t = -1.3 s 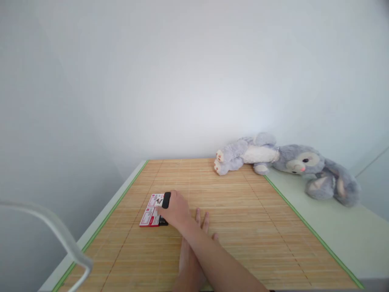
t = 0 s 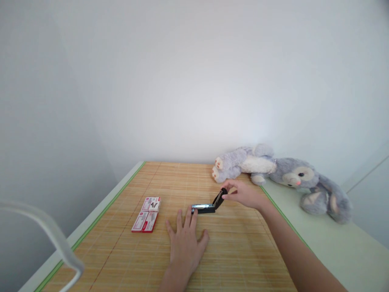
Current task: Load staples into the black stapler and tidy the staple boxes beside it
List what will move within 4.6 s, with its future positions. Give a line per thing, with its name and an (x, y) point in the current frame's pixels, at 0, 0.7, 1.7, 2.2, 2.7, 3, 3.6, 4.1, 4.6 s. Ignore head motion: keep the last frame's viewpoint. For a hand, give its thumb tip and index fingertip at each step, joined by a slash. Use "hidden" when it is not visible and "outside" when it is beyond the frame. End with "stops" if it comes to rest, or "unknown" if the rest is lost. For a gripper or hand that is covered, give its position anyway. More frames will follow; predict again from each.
black stapler: (211, 206) (214, 207) (214, 207) (214, 207) (214, 207) (214, 207) (214, 207) (209, 221) (211, 221)
red and white staple box: (150, 221) (152, 220) (216, 231) (204, 232) (214, 230) (216, 231) (212, 234) stops
silver strip of staples: hidden hidden hidden hidden (218, 227) (218, 230) (213, 227) (207, 217) (206, 218)
left hand: (204, 231)/(198, 210) (156, 227)/(154, 213) (204, 240)/(204, 229) (204, 239)/(204, 228) (204, 240)/(204, 227) (203, 234)/(206, 226) (197, 216)/(193, 202) (202, 227)/(201, 218) (202, 227)/(201, 218)
right hand: (225, 197)/(223, 192) (252, 204)/(249, 198) (224, 224)/(229, 228) (209, 226)/(209, 230) (223, 224)/(223, 227) (226, 237)/(223, 231) (213, 230)/(211, 232) (213, 218)/(210, 218) (217, 221)/(217, 222)

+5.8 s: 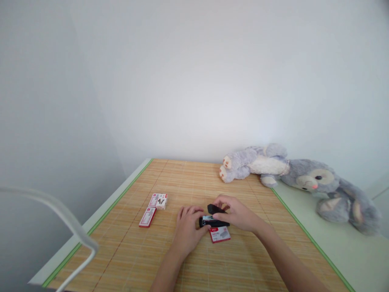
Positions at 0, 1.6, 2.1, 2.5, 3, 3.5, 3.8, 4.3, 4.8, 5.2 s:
red and white staple box: (220, 234) (212, 223) (213, 224) (213, 224) hidden hidden hidden hidden hidden hidden
red and white staple box: (147, 217) (147, 217) (151, 219) (206, 219) (212, 220) (214, 222) (214, 222) (214, 222) hidden hidden
red and white staple box: (154, 200) (154, 200) (154, 200) (154, 200) (154, 200) (153, 201) (152, 201) (205, 221) (212, 219) (212, 219)
left hand: (209, 227)/(208, 217) (213, 234)/(214, 208) (157, 219)/(149, 212) (210, 222)/(204, 211) (215, 235)/(211, 208) (172, 200)/(174, 190) (156, 206)/(156, 192) (203, 230)/(208, 208) (196, 206)/(195, 193) (168, 196)/(166, 194)
right hand: (215, 216)/(214, 212) (226, 210)/(221, 208) unknown

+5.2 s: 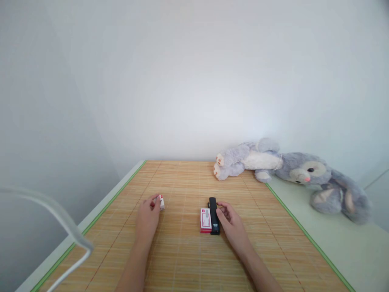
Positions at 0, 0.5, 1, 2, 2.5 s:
black stapler: (214, 216) (214, 217) (213, 216) (248, 213) (266, 214)
red and white staple box: (205, 218) (205, 218) (205, 220) (243, 216) (260, 219)
small white box with picture: (161, 203) (198, 204) (203, 204) (236, 204) (251, 203)
left hand: (160, 198)/(159, 196) (198, 200)/(196, 198) (194, 199)/(196, 197) (242, 214)/(231, 200) unknown
right hand: (219, 210)/(217, 205) (208, 238)/(211, 209) (209, 234)/(211, 208) (247, 233)/(244, 206) (262, 232)/(259, 209)

